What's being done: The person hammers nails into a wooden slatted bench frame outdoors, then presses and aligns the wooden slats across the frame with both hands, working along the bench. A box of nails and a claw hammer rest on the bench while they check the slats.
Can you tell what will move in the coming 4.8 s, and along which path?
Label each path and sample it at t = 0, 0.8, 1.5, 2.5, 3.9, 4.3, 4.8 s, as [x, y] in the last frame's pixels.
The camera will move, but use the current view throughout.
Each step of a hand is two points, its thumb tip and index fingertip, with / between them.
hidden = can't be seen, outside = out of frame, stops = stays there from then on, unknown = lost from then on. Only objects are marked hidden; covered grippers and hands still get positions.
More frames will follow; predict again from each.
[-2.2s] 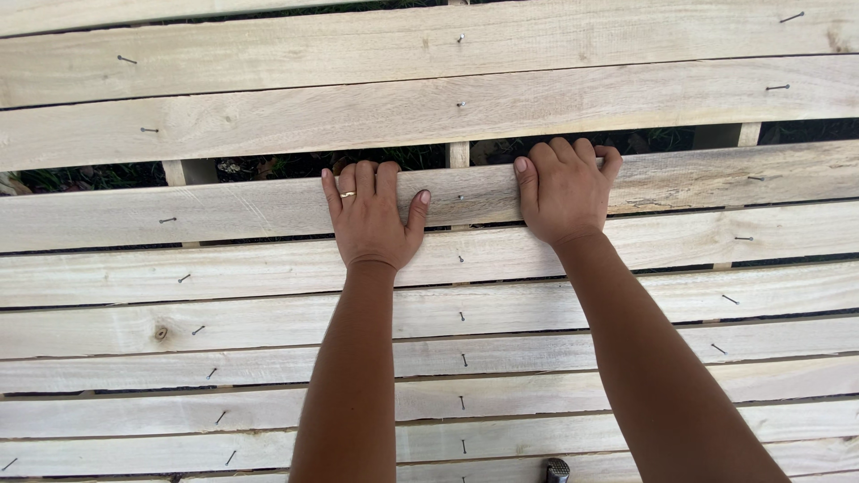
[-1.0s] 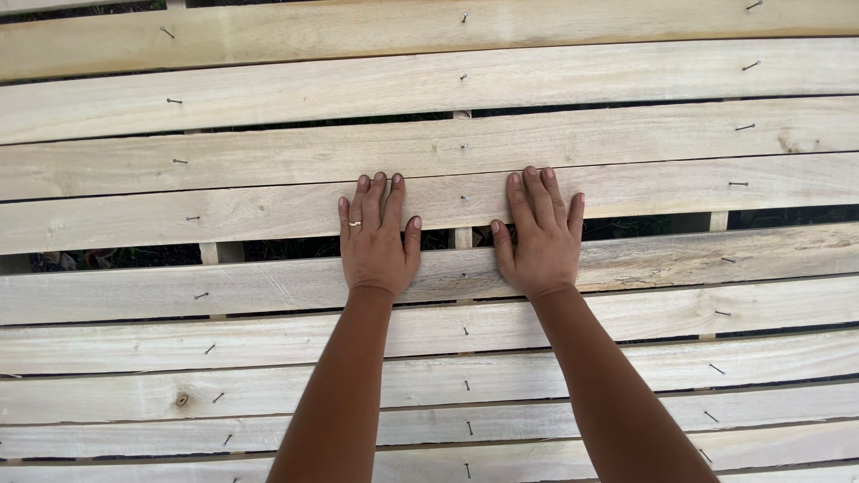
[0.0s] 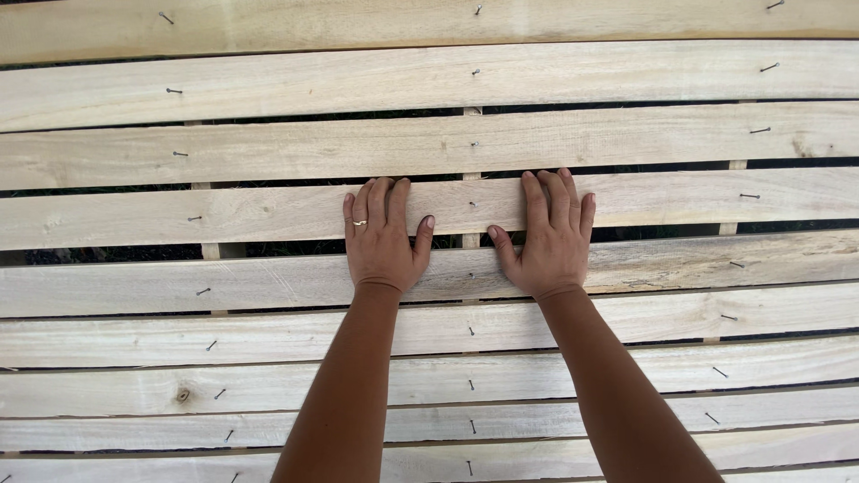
left hand: [428, 219]/[403, 183] [453, 237]/[421, 187] [444, 242]/[419, 187] [440, 245]/[417, 182] [426, 226]/[404, 191] [430, 221]/[406, 186] [434, 217]/[410, 185]
right hand: [492, 224]/[529, 176] [490, 224]/[532, 179] [496, 236]/[516, 179] [499, 237]/[517, 177] [518, 215]/[547, 186] [520, 212]/[548, 186] [518, 207]/[545, 187]

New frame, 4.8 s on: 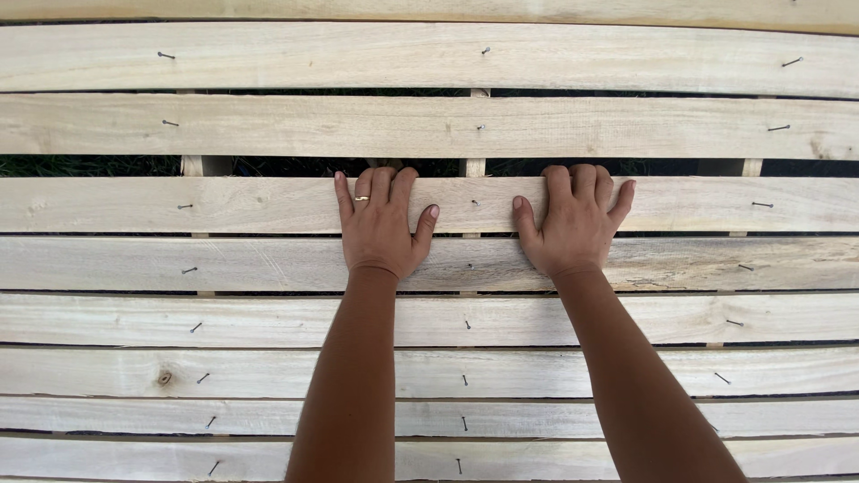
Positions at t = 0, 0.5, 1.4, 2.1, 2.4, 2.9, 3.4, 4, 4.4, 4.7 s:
left hand: [433, 207]/[410, 173] [431, 206]/[408, 178] [426, 293]/[406, 247] [430, 289]/[414, 244] [431, 293]/[412, 247] [431, 301]/[415, 256] [430, 131]/[417, 94] [424, 142]/[414, 113] [425, 143]/[410, 115] [422, 139]/[393, 114]
right hand: [520, 200]/[549, 181] [520, 202]/[549, 187] [498, 287]/[525, 235] [492, 283]/[513, 238] [491, 285]/[511, 237] [490, 292]/[508, 244] [508, 138]/[516, 99] [505, 145]/[514, 111] [528, 139]/[552, 119] [506, 165]/[538, 112]

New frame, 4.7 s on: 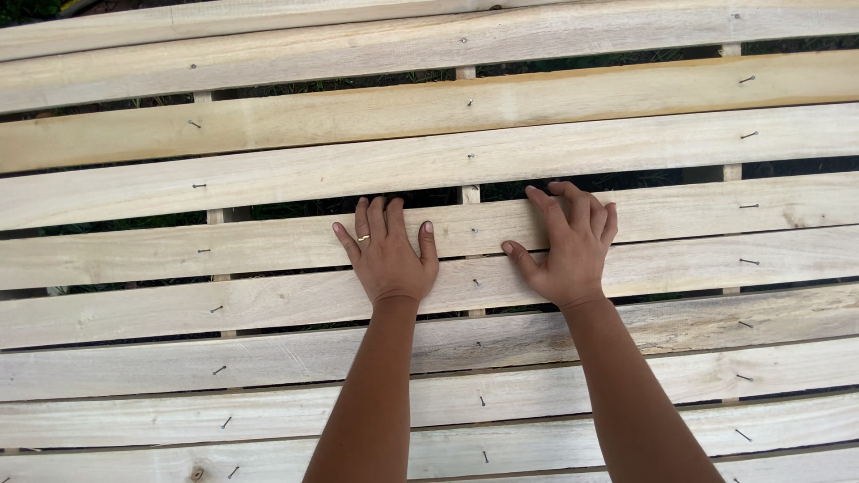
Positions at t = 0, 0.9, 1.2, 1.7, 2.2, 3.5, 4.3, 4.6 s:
left hand: [424, 224]/[396, 203] [427, 222]/[399, 204] [427, 222]/[400, 205] [427, 221]/[401, 205] [442, 221]/[411, 195] [436, 233]/[413, 189] [428, 197]/[400, 159] [428, 193]/[401, 153]
right hand: [504, 244]/[529, 196] [501, 242]/[533, 192] [500, 242]/[532, 193] [502, 242]/[534, 193] [500, 230]/[527, 178] [487, 187]/[516, 135] [486, 195]/[517, 145] [490, 194]/[518, 145]

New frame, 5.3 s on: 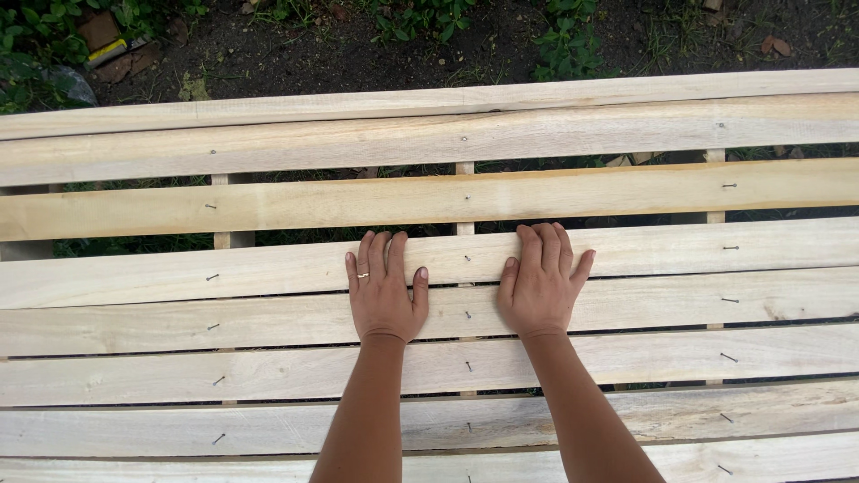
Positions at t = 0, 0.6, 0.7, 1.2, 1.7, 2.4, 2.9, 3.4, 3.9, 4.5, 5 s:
left hand: [419, 269]/[399, 236] [423, 269]/[402, 231] [424, 270]/[399, 230] [427, 200]/[409, 176] [426, 201]/[408, 177] [443, 223]/[421, 170] [443, 224]/[430, 176] [442, 231]/[408, 163] [439, 230]/[410, 175] [440, 226]/[412, 169] [457, 225]/[421, 185]
right hand: [514, 262]/[523, 230] [494, 212]/[510, 167] [493, 213]/[509, 167] [491, 215]/[510, 170] [491, 217]/[512, 172] [492, 221]/[509, 176] [492, 222]/[508, 185] [492, 221]/[520, 184] [491, 220]/[523, 216] [491, 217]/[520, 216] [498, 209]/[523, 210]

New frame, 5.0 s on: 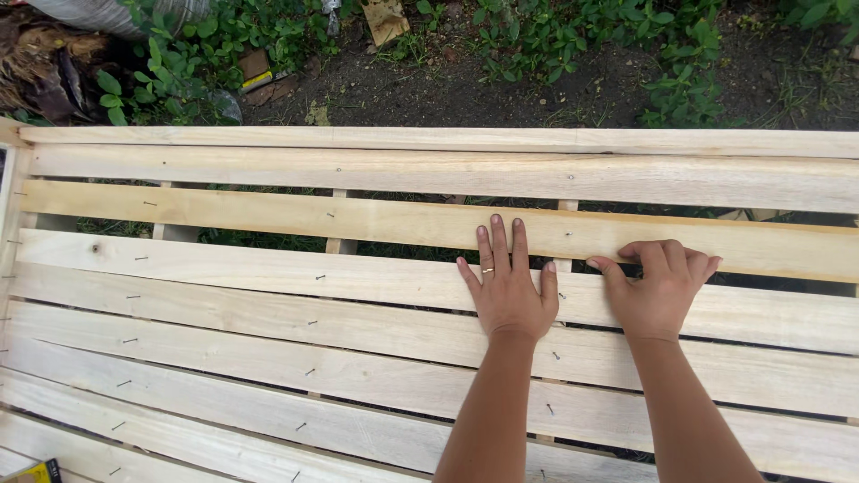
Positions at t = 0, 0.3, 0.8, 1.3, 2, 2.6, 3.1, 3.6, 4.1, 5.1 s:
left hand: [549, 269]/[516, 224] [546, 264]/[514, 217] [538, 271]/[505, 223] stops
right hand: [594, 257]/[623, 262] [590, 256]/[621, 260] [633, 279]/[680, 213] [627, 282]/[688, 222] [627, 242]/[665, 205] [599, 277]/[633, 212] [567, 260]/[634, 216] [627, 254]/[658, 211] [622, 251]/[672, 216] [637, 210]/[651, 238]

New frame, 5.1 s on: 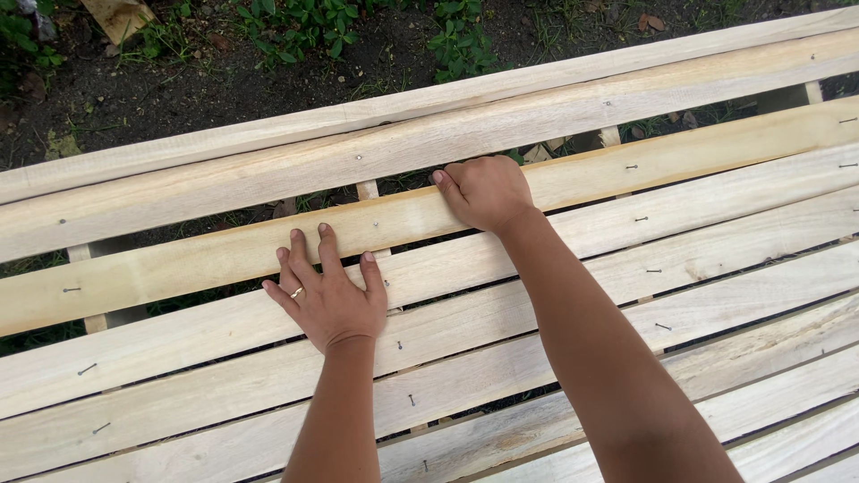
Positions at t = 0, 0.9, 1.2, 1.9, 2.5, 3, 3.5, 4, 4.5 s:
left hand: [366, 258]/[325, 227] [370, 251]/[327, 209] [371, 246]/[327, 207] [372, 239]/[326, 198] [374, 237]/[324, 215] [376, 247]/[324, 196] [321, 218]/[292, 189] [321, 206]/[287, 165] [326, 198]/[295, 154]
right hand: [432, 168]/[454, 190] [437, 226]/[450, 168] [445, 216]/[476, 165] [434, 220]/[443, 185] [433, 220]/[445, 189] [435, 226]/[442, 176] [426, 151]/[455, 185] [411, 142]/[443, 185] [407, 149]/[422, 160]

